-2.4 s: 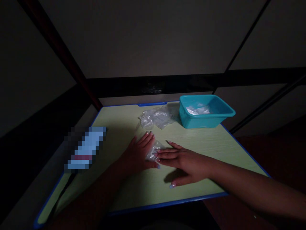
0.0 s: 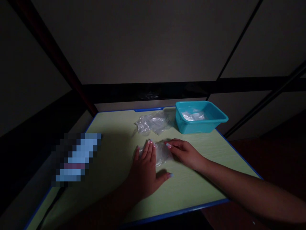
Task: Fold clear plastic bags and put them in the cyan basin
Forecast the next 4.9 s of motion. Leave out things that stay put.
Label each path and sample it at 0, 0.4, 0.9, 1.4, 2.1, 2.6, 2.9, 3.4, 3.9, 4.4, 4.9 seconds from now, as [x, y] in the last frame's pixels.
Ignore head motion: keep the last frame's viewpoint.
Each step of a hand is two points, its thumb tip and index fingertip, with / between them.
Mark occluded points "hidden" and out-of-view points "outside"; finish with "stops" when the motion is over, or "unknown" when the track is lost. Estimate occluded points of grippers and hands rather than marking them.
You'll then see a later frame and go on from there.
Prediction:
small folded clear plastic bag: [159, 153] [159, 153] [156, 156] [159, 155] [160, 161] [157, 159] [157, 155] [158, 152] [154, 154] stops
left hand: [170, 174]/[157, 146] [169, 171]/[156, 145] [175, 179]/[165, 153] [160, 152]/[158, 144] [161, 157]/[164, 159] [154, 153]/[155, 157] [152, 149]/[153, 146] [164, 179]/[161, 159] [165, 188]/[163, 164] [162, 197]/[161, 164] [159, 169]/[156, 145]
right hand: [166, 145]/[166, 152] [165, 146]/[173, 158] [164, 158]/[153, 150] [164, 155]/[155, 154] [166, 156]/[157, 136] [162, 160]/[156, 143] [164, 152]/[159, 142] [164, 152]/[159, 143] [163, 176]/[152, 151] [162, 174]/[153, 149] [155, 183]/[146, 159]

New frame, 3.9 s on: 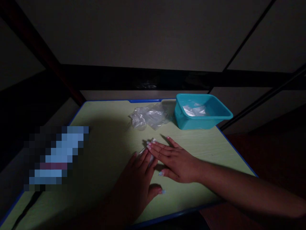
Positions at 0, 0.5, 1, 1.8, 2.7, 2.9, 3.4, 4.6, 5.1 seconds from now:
small folded clear plastic bag: [150, 151] [150, 155] [150, 153] [152, 149] [151, 151] [155, 150] [156, 147] [158, 152] [158, 153]
left hand: [161, 187]/[159, 162] [157, 196]/[157, 161] [154, 168]/[152, 142] [154, 174]/[157, 150] [149, 151]/[147, 137] [156, 160]/[158, 140] [147, 153]/[157, 141] [150, 150]/[146, 153] [152, 152]/[149, 156]
right hand: [158, 175]/[148, 149] [158, 173]/[149, 146] [150, 183]/[140, 156] [159, 143]/[163, 140] [156, 146]/[162, 147] [157, 143]/[164, 144] [161, 139]/[167, 140] [161, 149]/[156, 142] [163, 141]/[156, 140]

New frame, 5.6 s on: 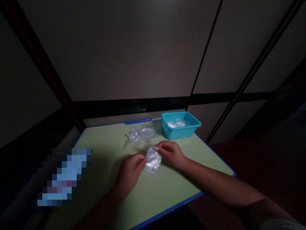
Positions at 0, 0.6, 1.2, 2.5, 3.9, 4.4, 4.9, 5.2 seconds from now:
small folded clear plastic bag: [153, 160] [164, 135] [177, 121] [174, 124] stops
large clear plastic bag: [140, 135] [140, 135] [140, 135] [140, 135] [140, 135] [140, 135] [137, 133] [137, 145]
right hand: [155, 149]/[155, 152] [168, 126]/[166, 126] [176, 115]/[178, 116] [171, 125]/[167, 120] [170, 126]/[167, 127] [163, 106]/[162, 106] [136, 144]/[135, 135] [135, 147]/[134, 149]

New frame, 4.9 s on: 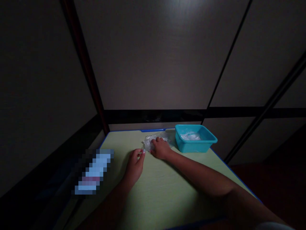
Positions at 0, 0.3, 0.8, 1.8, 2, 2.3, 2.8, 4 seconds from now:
large clear plastic bag: [152, 142] [151, 154] [184, 110] [174, 118] [174, 118] [175, 117] [173, 120] [163, 173]
crinkled clear plastic bag: hidden hidden [144, 154] [138, 150] [141, 146] [137, 140] [140, 149] [138, 149]
small flat clear plastic bag: hidden hidden [161, 154] [156, 147] [157, 144] stops
left hand: [144, 152]/[144, 153] [146, 153]/[142, 147] [145, 159]/[140, 149] [159, 167]/[164, 160] [152, 156]/[153, 145] [145, 159]/[138, 140] [135, 148]/[143, 141] [153, 157]/[160, 161]
right hand: [151, 152]/[150, 143] [149, 155]/[149, 157] [192, 111]/[191, 115] [185, 112]/[187, 119] [185, 112]/[187, 119] [186, 111]/[189, 118] [184, 113]/[186, 120] [171, 155]/[175, 165]

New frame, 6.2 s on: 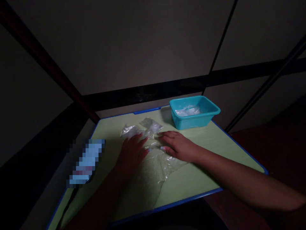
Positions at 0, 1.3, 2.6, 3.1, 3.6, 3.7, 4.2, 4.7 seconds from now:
large clear plastic bag: [155, 163] [160, 164] [152, 162] [151, 157] [154, 151] stops
left hand: [146, 150]/[147, 140] [157, 172]/[150, 142] [142, 153]/[145, 139] [151, 194]/[151, 148] [148, 179]/[149, 147] [147, 174]/[149, 146] [145, 157]/[148, 141] [143, 158]/[144, 162]
right hand: [163, 148]/[158, 139] [164, 162]/[152, 147] [168, 211]/[147, 192] [158, 170]/[153, 173] unknown

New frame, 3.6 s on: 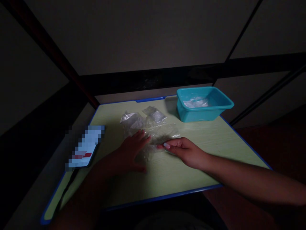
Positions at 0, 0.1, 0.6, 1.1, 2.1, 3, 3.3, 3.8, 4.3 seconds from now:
large clear plastic bag: [156, 141] [156, 141] [157, 139] [156, 140] [153, 144] [155, 148] [156, 147] [153, 149] [153, 153]
left hand: [148, 168]/[150, 137] [147, 163]/[150, 136] [146, 147]/[151, 130] [145, 147]/[145, 152] [133, 129]/[139, 137] [157, 159]/[154, 136] [156, 155]/[153, 134] [150, 151]/[147, 133] [149, 150]/[146, 132]

